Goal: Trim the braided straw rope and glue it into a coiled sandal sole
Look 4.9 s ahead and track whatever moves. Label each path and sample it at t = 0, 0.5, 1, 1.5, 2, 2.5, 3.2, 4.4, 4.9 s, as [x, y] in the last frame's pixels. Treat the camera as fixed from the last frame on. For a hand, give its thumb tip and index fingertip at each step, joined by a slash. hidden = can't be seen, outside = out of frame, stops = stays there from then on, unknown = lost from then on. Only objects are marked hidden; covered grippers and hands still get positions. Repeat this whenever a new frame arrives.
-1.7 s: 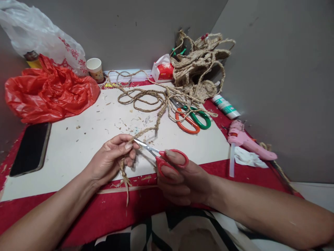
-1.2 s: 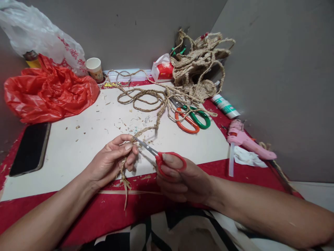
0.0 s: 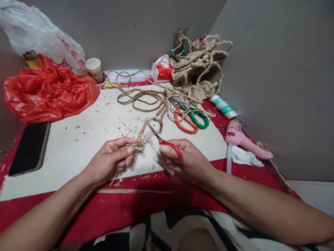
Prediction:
small red-handled scissors: [163, 143] [160, 151] [161, 152] [160, 151] [162, 149] [161, 153] [162, 146] [155, 156] [158, 154]
left hand: [137, 148]/[140, 146] [127, 143]/[132, 137] [130, 146]/[135, 139] [133, 147]/[137, 140] [133, 147]/[137, 140] [130, 144]/[135, 136] [134, 147]/[140, 139] [137, 146]/[132, 144] [138, 147]/[132, 147]
right hand: [159, 146]/[172, 163] [163, 148]/[170, 170] [165, 148]/[172, 172] [165, 145]/[173, 171] [166, 145]/[177, 166] [166, 150]/[176, 175] [164, 146]/[175, 165] [151, 156]/[166, 177] [157, 156]/[174, 170]

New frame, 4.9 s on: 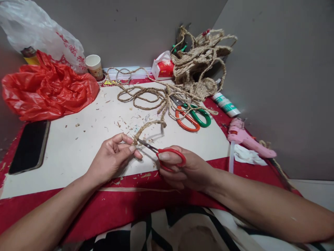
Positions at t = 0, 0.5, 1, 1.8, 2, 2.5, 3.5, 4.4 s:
small red-handled scissors: [159, 152] [162, 149] [161, 144] [157, 144] [158, 158] [157, 157] [157, 149] [164, 146]
braided straw rope: [162, 122] [163, 124] [164, 125] [162, 111] [158, 108] [161, 113] [160, 112] [161, 108]
left hand: [139, 146]/[133, 145] [137, 144]/[140, 139] [134, 141]/[140, 139] [133, 143]/[138, 138] [128, 140]/[130, 134] [134, 144]/[137, 138] [132, 141]/[133, 137] [131, 140]/[134, 138]
right hand: [158, 155]/[175, 168] [161, 149]/[175, 168] [160, 146]/[174, 160] [155, 146]/[158, 160] [155, 165]/[173, 179] [158, 158]/[167, 180] [153, 154]/[160, 170] [159, 150]/[171, 170]

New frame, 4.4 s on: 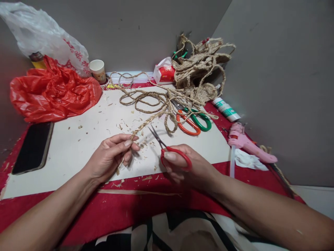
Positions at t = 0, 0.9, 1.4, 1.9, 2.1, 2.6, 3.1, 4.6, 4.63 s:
small red-handled scissors: [165, 149] [160, 157] [160, 154] [162, 144] [162, 147] [161, 151] [158, 157] [153, 156] [153, 156]
braided straw rope: [163, 112] [166, 118] [166, 117] [164, 116] [165, 119] [162, 115] [164, 118] [145, 124] [144, 124]
left hand: [134, 143]/[136, 140] [138, 147]/[140, 145] [136, 145]/[138, 143] [131, 141]/[135, 134] [137, 145]/[137, 139] [134, 141]/[139, 144] [131, 141]/[137, 138] [97, 124]/[100, 137] [97, 124]/[100, 138]
right hand: [161, 153]/[173, 173] [164, 154]/[174, 178] [162, 157]/[177, 173] [160, 148]/[164, 165] [156, 152]/[172, 166] [156, 158]/[171, 172] [156, 163]/[168, 178] [146, 163]/[158, 163] [146, 163]/[157, 163]

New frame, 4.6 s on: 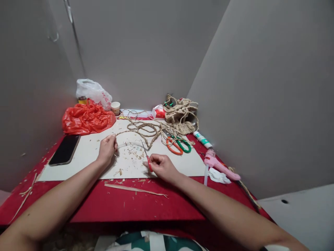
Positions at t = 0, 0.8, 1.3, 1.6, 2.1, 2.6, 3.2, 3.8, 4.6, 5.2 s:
small red-handled scissors: [148, 160] [155, 152] [162, 143] [160, 141] [159, 144] [154, 151] [164, 141] [150, 150] [143, 161] [139, 157]
left hand: [116, 135]/[116, 144] [124, 140]/[124, 132] [152, 150]/[139, 139] [150, 145]/[148, 138] [130, 163]/[131, 154] unknown
right hand: [143, 162]/[151, 166] [147, 154]/[158, 161] [161, 139]/[158, 148] [158, 138]/[159, 148] [155, 141]/[157, 152] [150, 150]/[153, 159] [161, 137]/[163, 149] [148, 151]/[154, 157] [144, 165]/[149, 168] [143, 164]/[144, 166]

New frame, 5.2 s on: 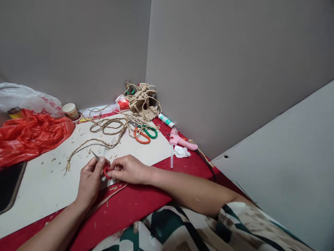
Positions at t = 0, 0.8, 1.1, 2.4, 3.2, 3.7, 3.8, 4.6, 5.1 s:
small red-handled scissors: [104, 168] [149, 148] [144, 147] stops
small woven straw sandal with pale beads: [150, 113] [150, 113] [150, 113] [125, 128] [118, 130] stops
left hand: [106, 159]/[107, 164] [116, 148]/[117, 144] [110, 137]/[111, 135] [116, 141]/[112, 128] [109, 134]/[105, 135] [111, 138]/[104, 129] [110, 136]/[102, 128] [113, 133]/[110, 126] [114, 135]/[111, 130]
right hand: [109, 175]/[111, 176] [154, 150]/[158, 152] [152, 118]/[155, 120] [127, 122]/[128, 125] [120, 138]/[121, 132] [120, 139]/[120, 141] [119, 139]/[120, 141] [119, 142]/[117, 140] [120, 143]/[122, 139]

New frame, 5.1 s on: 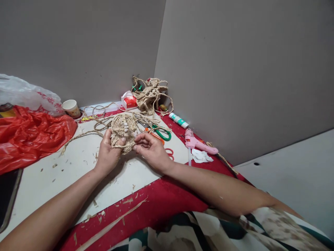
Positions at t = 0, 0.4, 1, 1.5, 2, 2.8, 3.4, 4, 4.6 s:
small woven straw sandal with pale beads: [124, 132] [130, 129] [130, 129] [138, 125] [124, 137] [129, 145] stops
woven straw sandal with red beads: [153, 84] [153, 84] [153, 84] [153, 84] [153, 84] [151, 78] [146, 76] [147, 80] [146, 88]
left hand: [127, 138]/[122, 132] [133, 141]/[130, 136] [130, 144]/[132, 135] [132, 145]/[128, 133] [127, 139]/[127, 135] [131, 144]/[132, 140] stops
right hand: [133, 148]/[136, 142] [142, 137]/[144, 130] [142, 139]/[143, 128] [147, 131]/[149, 124] [143, 130]/[140, 123] [150, 76]/[152, 69] [150, 77]/[151, 58] [148, 84]/[149, 64] [149, 86]/[151, 86]

